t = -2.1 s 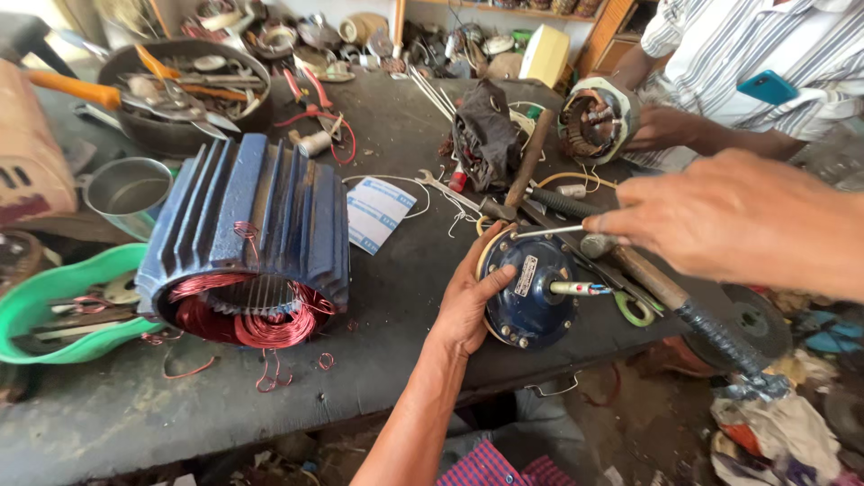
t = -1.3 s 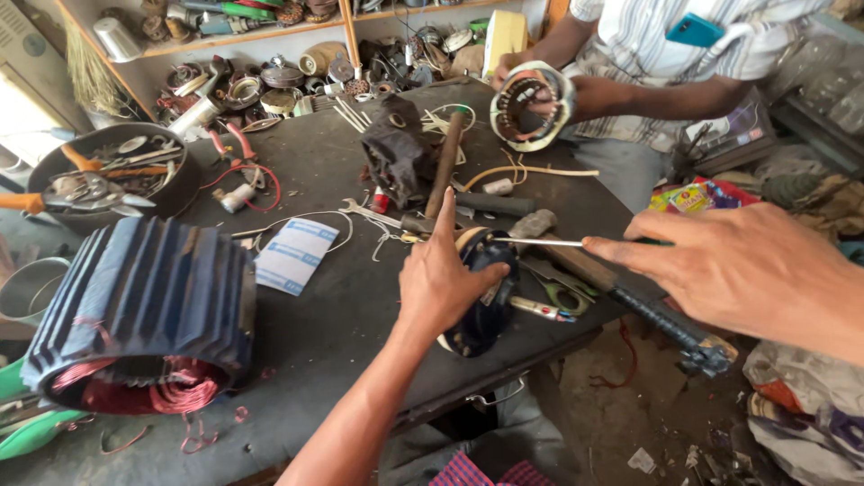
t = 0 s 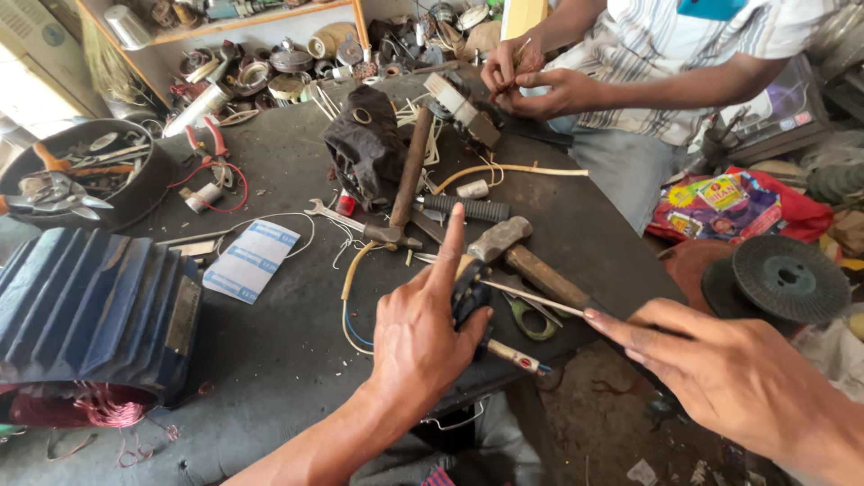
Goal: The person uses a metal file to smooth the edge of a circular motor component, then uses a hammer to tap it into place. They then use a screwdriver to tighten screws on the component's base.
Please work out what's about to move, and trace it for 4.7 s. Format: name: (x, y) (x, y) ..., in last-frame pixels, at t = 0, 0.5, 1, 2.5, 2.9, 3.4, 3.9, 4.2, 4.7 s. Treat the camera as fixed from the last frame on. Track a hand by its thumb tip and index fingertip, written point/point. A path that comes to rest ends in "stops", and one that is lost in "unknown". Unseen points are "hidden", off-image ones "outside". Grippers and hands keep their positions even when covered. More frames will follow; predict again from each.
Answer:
dark blue round fan motor: (466, 311) (472, 317) (438, 313) (406, 306) (412, 304) (424, 297) (417, 295) (418, 299) (397, 319)
green-handled screwdriver: (581, 313) (587, 323) (615, 318) (549, 362) (553, 344) (557, 331) (554, 327) (544, 329) (484, 412)
left hand: (482, 319)/(449, 205) (484, 322)/(452, 205) (462, 279)/(455, 241) (390, 263)/(414, 239) (404, 266)/(431, 238) (422, 268)/(445, 231) (408, 265)/(433, 229) (400, 264)/(427, 232) (351, 298)/(371, 269)
right hand: (637, 364)/(588, 317) (625, 364)/(586, 318) (655, 371)/(626, 320) (580, 398)/(560, 368) (599, 378)/(555, 342) (595, 366)/(551, 329) (596, 361)/(555, 327) (575, 360)/(547, 323) (527, 450)/(498, 409)

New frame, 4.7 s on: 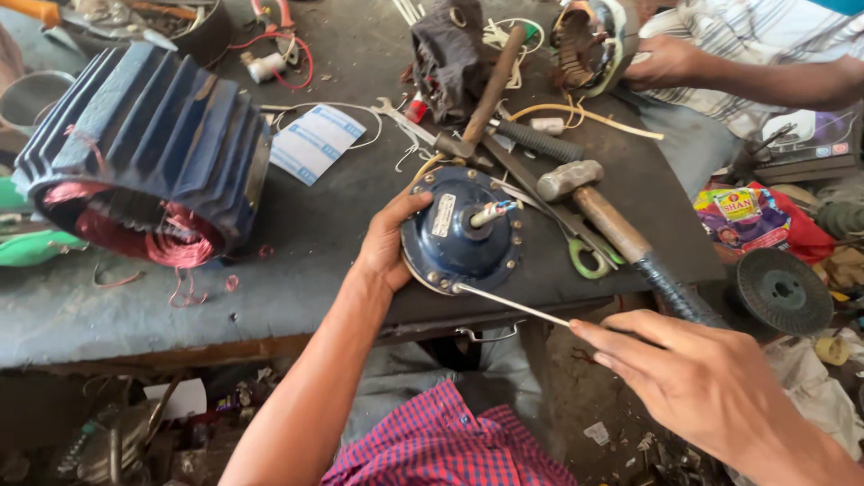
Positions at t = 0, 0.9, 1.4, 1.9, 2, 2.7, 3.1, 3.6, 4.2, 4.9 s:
dark blue round fan motor: (463, 229) (450, 234) (446, 234) (430, 216) (430, 214) (431, 213) (432, 210) (412, 197) (421, 211) (425, 214)
green-handled screwdriver: (560, 321) (535, 287) (515, 261) (520, 265) (524, 276) (525, 278) (514, 257) (549, 285) (522, 273) (602, 202)
left hand: (425, 197)/(444, 175) (412, 201)/(431, 178) (413, 200)/(431, 178) (384, 193)/(385, 167) (383, 193)/(382, 167) (389, 193)/(382, 165) (394, 192)/(374, 155) (388, 188)/(368, 150) (389, 198)/(371, 162) (377, 197)/(369, 164)
right hand: (599, 361)/(578, 320) (557, 310)/(542, 285) (538, 272)/(522, 251) (547, 295)/(515, 262) (557, 316)/(521, 279) (579, 322)/(521, 279) (566, 276)/(501, 250) (594, 316)/(526, 271) (534, 291)/(531, 273) (440, 185)/(440, 164)

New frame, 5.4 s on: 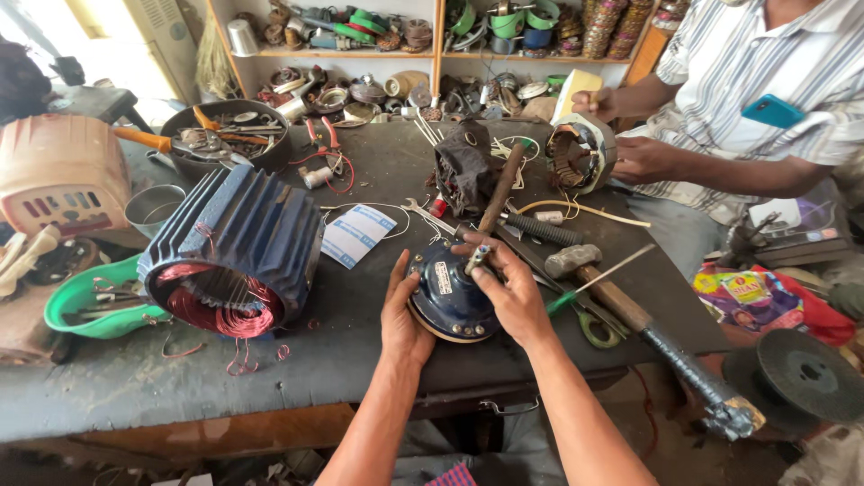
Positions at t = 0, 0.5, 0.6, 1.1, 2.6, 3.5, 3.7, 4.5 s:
dark blue round fan motor: (456, 290) (457, 294) (456, 294) (459, 295) (544, 449) (578, 400) (571, 403) (494, 356)
left hand: (415, 276)/(409, 250) (414, 278)/(409, 250) (414, 278)/(410, 249) (416, 278)/(410, 248) (448, 365)/(519, 332) (499, 371)/(576, 373) (474, 354)/(542, 353) (397, 321)/(452, 305)
right hand: (469, 270)/(466, 238) (458, 276)/(471, 243) (467, 277)/(465, 241) (457, 279)/(472, 244) (678, 317)/(592, 388) (860, 244)/(756, 337) (801, 251)/(696, 336) (539, 267)/(493, 302)

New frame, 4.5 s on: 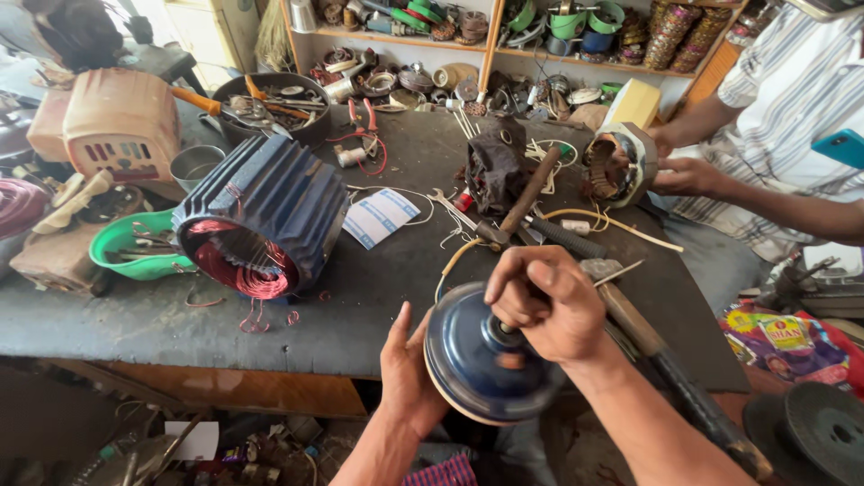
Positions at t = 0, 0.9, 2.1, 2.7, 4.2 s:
dark blue round fan motor: (493, 351) (446, 324) (447, 319) (446, 322) (443, 331)
left hand: (405, 304)/(461, 296) (414, 283)/(417, 264) (442, 309)/(431, 247) (443, 285)/(434, 229) (439, 281)/(408, 211)
right hand: (547, 268)/(498, 297) (428, 257)/(417, 256) (451, 294)/(452, 270) (453, 282)/(459, 267) (443, 286)/(428, 245)

